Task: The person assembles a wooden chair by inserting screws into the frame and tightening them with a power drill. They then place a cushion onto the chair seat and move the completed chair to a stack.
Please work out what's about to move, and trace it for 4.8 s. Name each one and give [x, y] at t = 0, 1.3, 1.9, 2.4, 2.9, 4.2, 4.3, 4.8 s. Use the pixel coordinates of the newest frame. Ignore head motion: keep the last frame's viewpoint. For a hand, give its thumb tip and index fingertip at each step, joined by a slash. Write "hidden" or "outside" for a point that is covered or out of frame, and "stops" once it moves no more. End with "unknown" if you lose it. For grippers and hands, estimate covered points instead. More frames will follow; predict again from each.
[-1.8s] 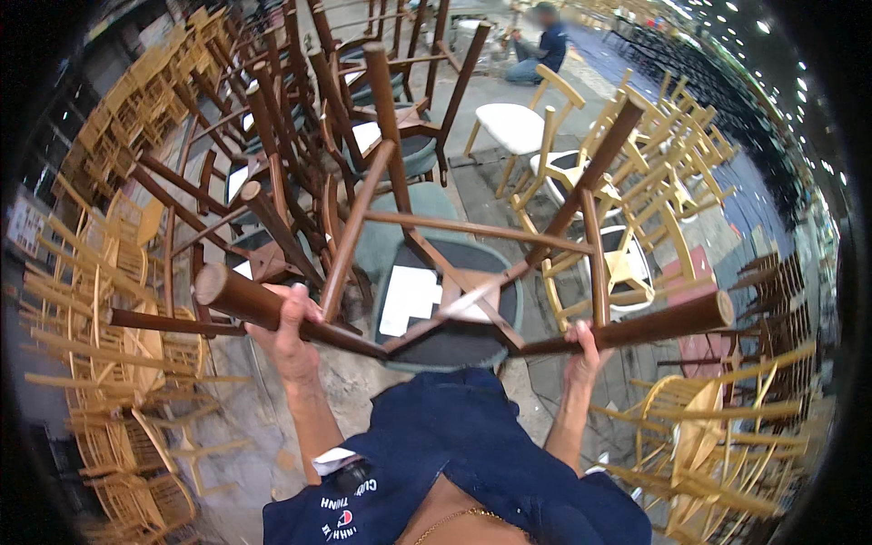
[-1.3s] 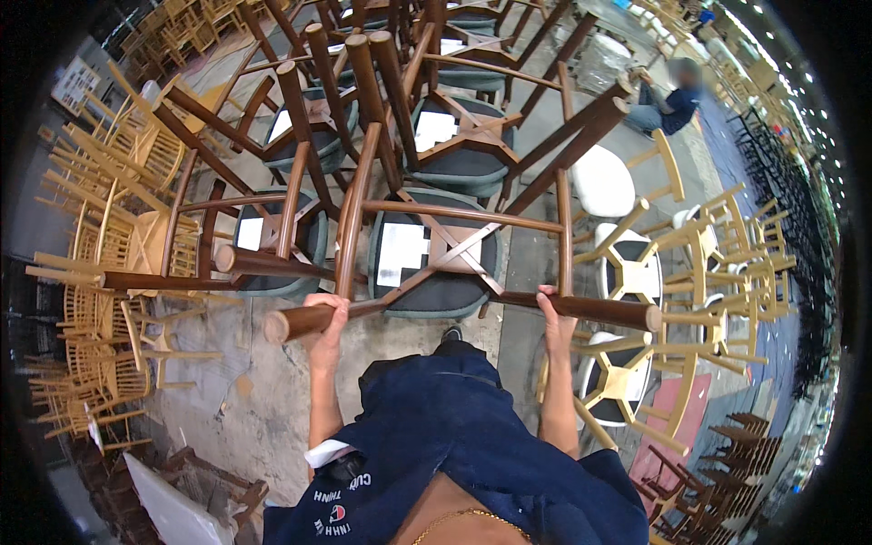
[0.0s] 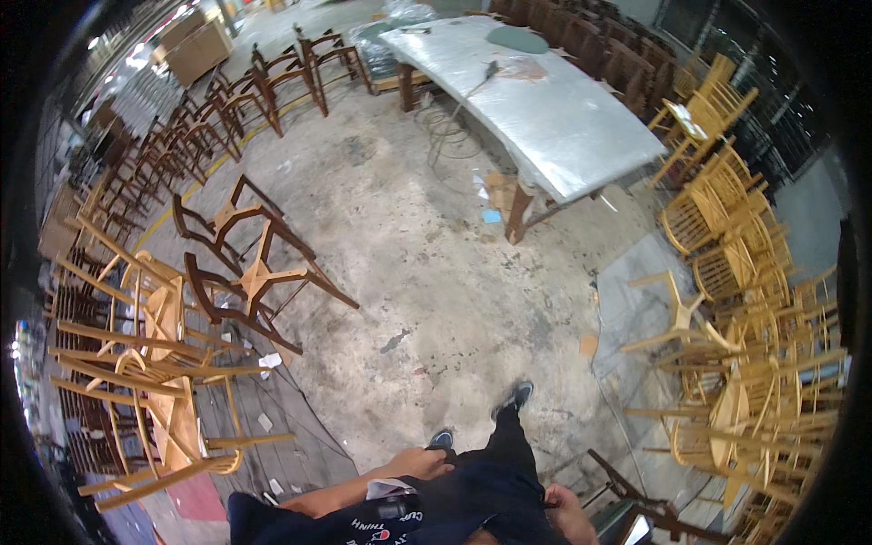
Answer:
small brown cardboard piece: hidden hidden [390, 35] [390, 35] [396, 32] [416, 28] stops
green seat cushion with black underside: hidden [383, 43] [383, 43] [383, 43] [383, 43] [372, 30] [368, 29] outside
green seat cushion with black underside: hidden hidden hidden hidden hidden [381, 16] [376, 14] outside
left hand: [455, 468]/[439, 465] [429, 81]/[433, 80] [360, 36]/[361, 37] [337, 22]/[337, 24] [340, 34]/[337, 38] [340, 36]/[337, 39] [341, 34]/[339, 37] [355, 16]/[357, 18]
right hand: [542, 514]/[547, 501] [442, 111]/[443, 116] [397, 49]/[397, 54] [371, 33]/[371, 36] [397, 31]/[401, 31] [378, 24]/[388, 23] [372, 23]/[381, 21] outside

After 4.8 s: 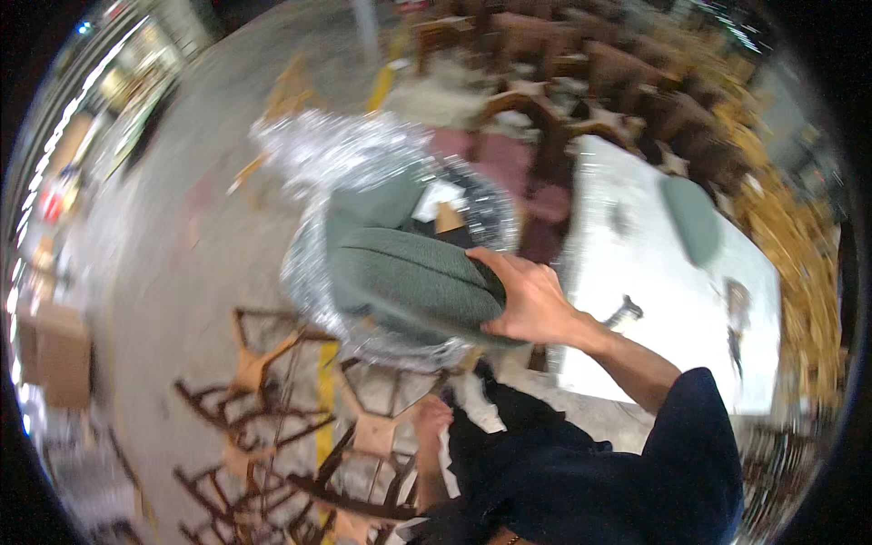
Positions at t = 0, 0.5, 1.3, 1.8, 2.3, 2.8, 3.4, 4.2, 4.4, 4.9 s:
green seat cushion with black underside: [411, 290] [670, 423] [705, 362] [705, 358] [790, 360] [753, 366] [754, 378] stops
green seat cushion with black underside: [422, 252] [607, 361] [704, 423] [707, 403] [737, 379] [709, 368] [713, 364] [693, 386] stops
left hand: [435, 395]/[442, 391] [639, 328]/[631, 330] [702, 352]/[691, 331] [695, 337]/[677, 342] [745, 382]/[739, 373] [702, 409]/[680, 420] [710, 394]/[699, 398] [710, 439]/[707, 434] [708, 489]/[707, 484] outside
right hand: [489, 323]/[476, 249] [680, 499]/[696, 477] [726, 385]/[723, 379] [728, 375]/[715, 375] [782, 396]/[794, 378] [737, 392]/[746, 373] [742, 395]/[750, 377] [612, 529]/[608, 528] [595, 536]/[589, 536] outside

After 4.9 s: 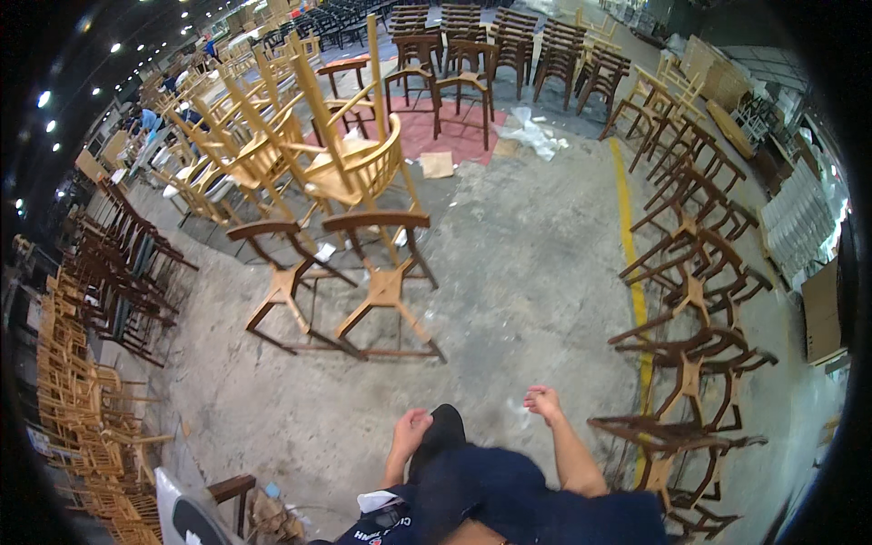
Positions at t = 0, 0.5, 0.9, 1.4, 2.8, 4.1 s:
dark wooden chair frame without seat: [466, 82] [466, 82] [466, 82] [466, 82] [469, 119] [415, 114]
left hand: [434, 413]/[428, 406] [497, 228]/[490, 230] [547, 127]/[546, 131] [496, 127]/[496, 131] [470, 50]/[466, 56] [535, 90]/[523, 95]
right hand: [528, 392]/[526, 386] [587, 329]/[582, 332] [571, 252]/[571, 258] [583, 134]/[583, 136] [485, 53]/[486, 63] [578, 46]/[570, 41]

